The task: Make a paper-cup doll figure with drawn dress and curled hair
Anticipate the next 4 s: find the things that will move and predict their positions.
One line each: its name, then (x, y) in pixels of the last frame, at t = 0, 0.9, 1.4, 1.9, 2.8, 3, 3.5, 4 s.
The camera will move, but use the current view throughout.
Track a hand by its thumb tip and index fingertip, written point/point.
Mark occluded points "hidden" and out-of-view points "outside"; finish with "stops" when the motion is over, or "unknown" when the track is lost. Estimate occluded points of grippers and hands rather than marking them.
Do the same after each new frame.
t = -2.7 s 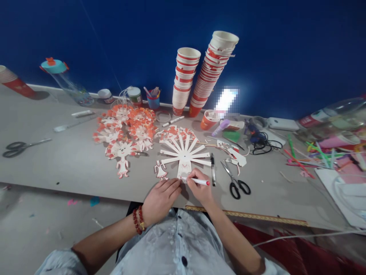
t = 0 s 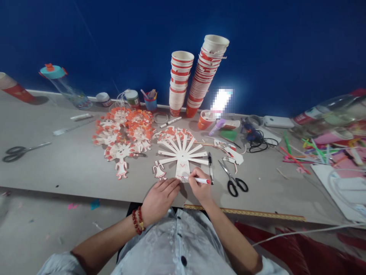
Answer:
white marker with red end: (199, 180) (202, 179) (201, 178) (202, 178) (208, 176) (205, 177) (203, 178) (203, 179)
right hand: (191, 176)/(193, 182) (193, 176)/(194, 182) (192, 176)/(194, 182) (194, 175)/(195, 181) (198, 174)/(200, 179) (197, 174)/(199, 179) stops

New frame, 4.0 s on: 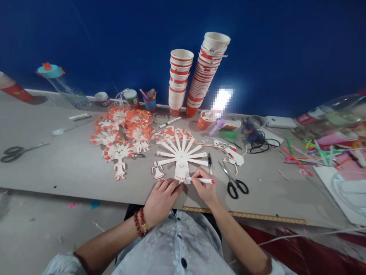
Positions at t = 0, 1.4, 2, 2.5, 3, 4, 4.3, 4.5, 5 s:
white marker with red end: (202, 180) (205, 179) (208, 179) (203, 209) (202, 216) (200, 215) (213, 194) (208, 176) (203, 170)
left hand: (177, 195)/(183, 185) (176, 195)/(184, 184) (174, 195)/(183, 188) (184, 209)/(182, 198) (190, 221)/(185, 209) (187, 221)/(184, 205) (163, 176)/(170, 172) (170, 160)/(177, 162) (169, 163)/(179, 163)
right hand: (194, 177)/(196, 182) (198, 175)/(198, 180) (201, 174)/(201, 178) (193, 204)/(194, 210) (190, 213)/(191, 218) (186, 210)/(186, 216) (204, 187)/(201, 188) (199, 173)/(198, 172) (195, 165)/(195, 167)

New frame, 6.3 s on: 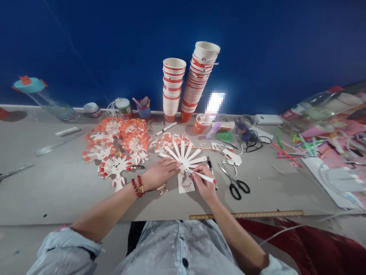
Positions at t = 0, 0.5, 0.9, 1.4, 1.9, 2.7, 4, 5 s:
white marker with red end: (203, 176) (204, 176) (204, 176) (205, 177) (203, 176) (199, 174) stops
right hand: (194, 172)/(194, 174) (194, 172)/(195, 173) (194, 171)/(195, 174) (196, 172)/(196, 174) (193, 172)/(194, 173) (189, 172)/(189, 173) stops

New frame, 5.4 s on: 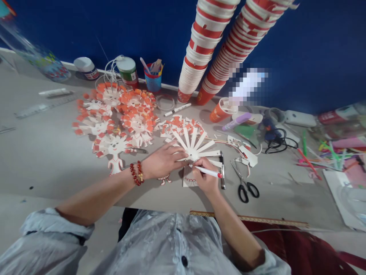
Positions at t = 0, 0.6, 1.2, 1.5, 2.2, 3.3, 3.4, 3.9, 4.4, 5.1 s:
right hand: (195, 167)/(195, 170) (194, 168)/(194, 170) (192, 169)/(193, 172) (192, 168)/(192, 171) (196, 169)/(195, 170) (193, 170)/(193, 174) (193, 170)/(193, 174) (192, 171)/(193, 176) (192, 173)/(194, 178) (193, 175)/(194, 179)

